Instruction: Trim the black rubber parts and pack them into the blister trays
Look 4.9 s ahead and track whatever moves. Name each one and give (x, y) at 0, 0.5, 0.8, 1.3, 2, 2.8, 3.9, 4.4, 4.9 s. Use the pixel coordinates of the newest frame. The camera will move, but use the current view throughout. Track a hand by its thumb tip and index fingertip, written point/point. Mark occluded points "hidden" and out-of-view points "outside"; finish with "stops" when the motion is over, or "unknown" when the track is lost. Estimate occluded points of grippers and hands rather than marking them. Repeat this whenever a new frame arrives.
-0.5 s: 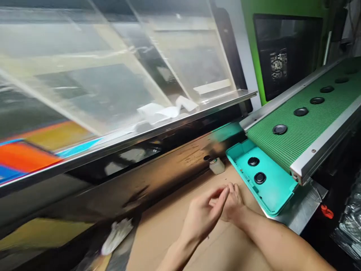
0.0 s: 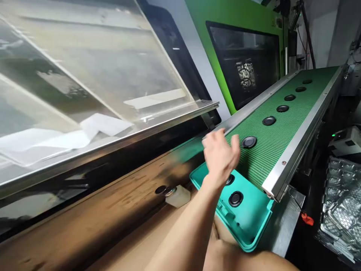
round black rubber part: (249, 142) (166, 227) outside outside outside outside outside outside outside
cream half-round sponge: hidden hidden outside outside outside outside outside (167, 234) (175, 239)
small white cloth: hidden hidden (203, 248) (203, 248) (203, 248) (203, 248) (203, 248) (203, 248) outside
left hand: (235, 140)/(230, 139) (167, 220)/(173, 208) outside outside outside outside outside outside outside

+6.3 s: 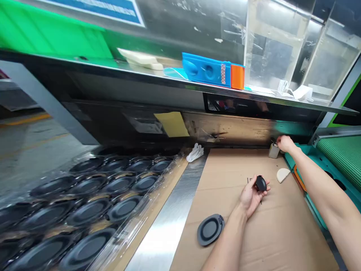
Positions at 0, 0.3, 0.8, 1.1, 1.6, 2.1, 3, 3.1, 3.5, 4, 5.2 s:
round black rubber part: (261, 184) (262, 183) (260, 185) (262, 186) (263, 188) (264, 189) (263, 188) (261, 188) (257, 185) (264, 184) (235, 171)
small white cloth: (278, 141) (278, 141) (264, 179) hidden hidden hidden (275, 184) (279, 181) (281, 177) (284, 176) (294, 178)
left hand: (257, 175)/(262, 176) (255, 173)/(264, 176) (254, 175)/(264, 179) (258, 174)/(267, 185) (262, 176)/(269, 192) (263, 177)/(269, 191) (262, 177)/(270, 188) (258, 178)/(268, 184) (253, 179)/(265, 181) (275, 190)/(261, 174) (247, 163)/(240, 167)
right hand: (278, 143)/(277, 143) (279, 144)/(277, 143) (264, 173)/(263, 176) (266, 177)/(264, 180) (267, 180)/(267, 184) (268, 182)/(268, 185) (269, 182)/(268, 186) (271, 176)/(269, 179) (274, 171)/(272, 174) (277, 171)/(274, 172) (272, 175)/(270, 176)

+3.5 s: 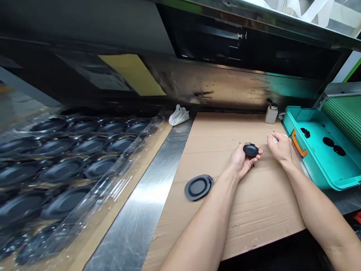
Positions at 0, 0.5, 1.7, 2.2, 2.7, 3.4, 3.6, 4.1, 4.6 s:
round black rubber part: (250, 151) (257, 149) (227, 136) stops
round black rubber part: hidden hidden outside outside outside (243, 152) (246, 151) (243, 147) (240, 148)
cream half-round sponge: (281, 138) (281, 138) (281, 138) hidden hidden hidden (278, 139) (253, 136) (252, 145)
small white cloth: (275, 139) (280, 139) (296, 142) hidden hidden (283, 157) stops
left hand: (246, 143)/(258, 146) (268, 154)/(253, 137) (239, 127)/(230, 131) outside outside (237, 141)/(250, 142) (240, 142)/(249, 141) (240, 143)/(250, 137) (238, 143)/(247, 137)

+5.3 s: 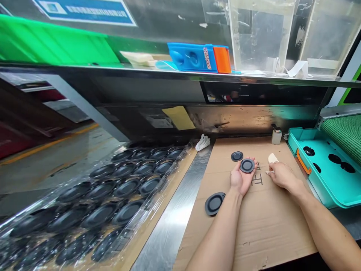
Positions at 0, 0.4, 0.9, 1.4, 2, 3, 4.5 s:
round black rubber part: (247, 166) (256, 169) (255, 170) (254, 175) (260, 178) (254, 175) (251, 167)
cream half-round sponge: (273, 158) (273, 158) (273, 158) (273, 158) (273, 158) hidden (259, 162)
small white cloth: (269, 172) (259, 165) (260, 169) (263, 165) (265, 172) (272, 164) (288, 183)
left hand: (241, 161)/(248, 157) (251, 163)/(258, 158) (251, 165)/(258, 161) (246, 163)/(262, 169) (253, 162)/(266, 174) (245, 164)/(261, 170) (243, 162)/(251, 160)
right hand: (270, 172)/(270, 173) (259, 167)/(257, 168) (260, 169)/(259, 172) (263, 163)/(261, 166) (261, 172)/(260, 173) (268, 164)/(267, 168) (257, 171)/(253, 166)

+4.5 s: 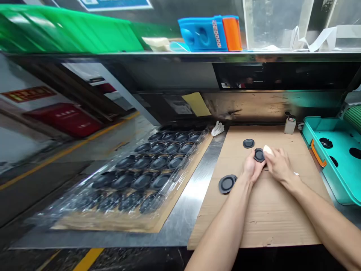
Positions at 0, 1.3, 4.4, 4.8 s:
round black rubber part: (259, 155) (260, 186) (220, 186) (220, 186)
round black rubber part: hidden hidden (298, 160) (276, 162)
cream half-round sponge: (267, 151) (281, 151) (293, 147) (286, 147)
left hand: (252, 150)/(260, 148) (272, 194)/(263, 181) (302, 168)/(291, 143) (280, 170)/(262, 142)
right hand: (265, 159)/(261, 154) (275, 156)/(274, 156) (284, 154)/(282, 150) (285, 153)/(282, 147)

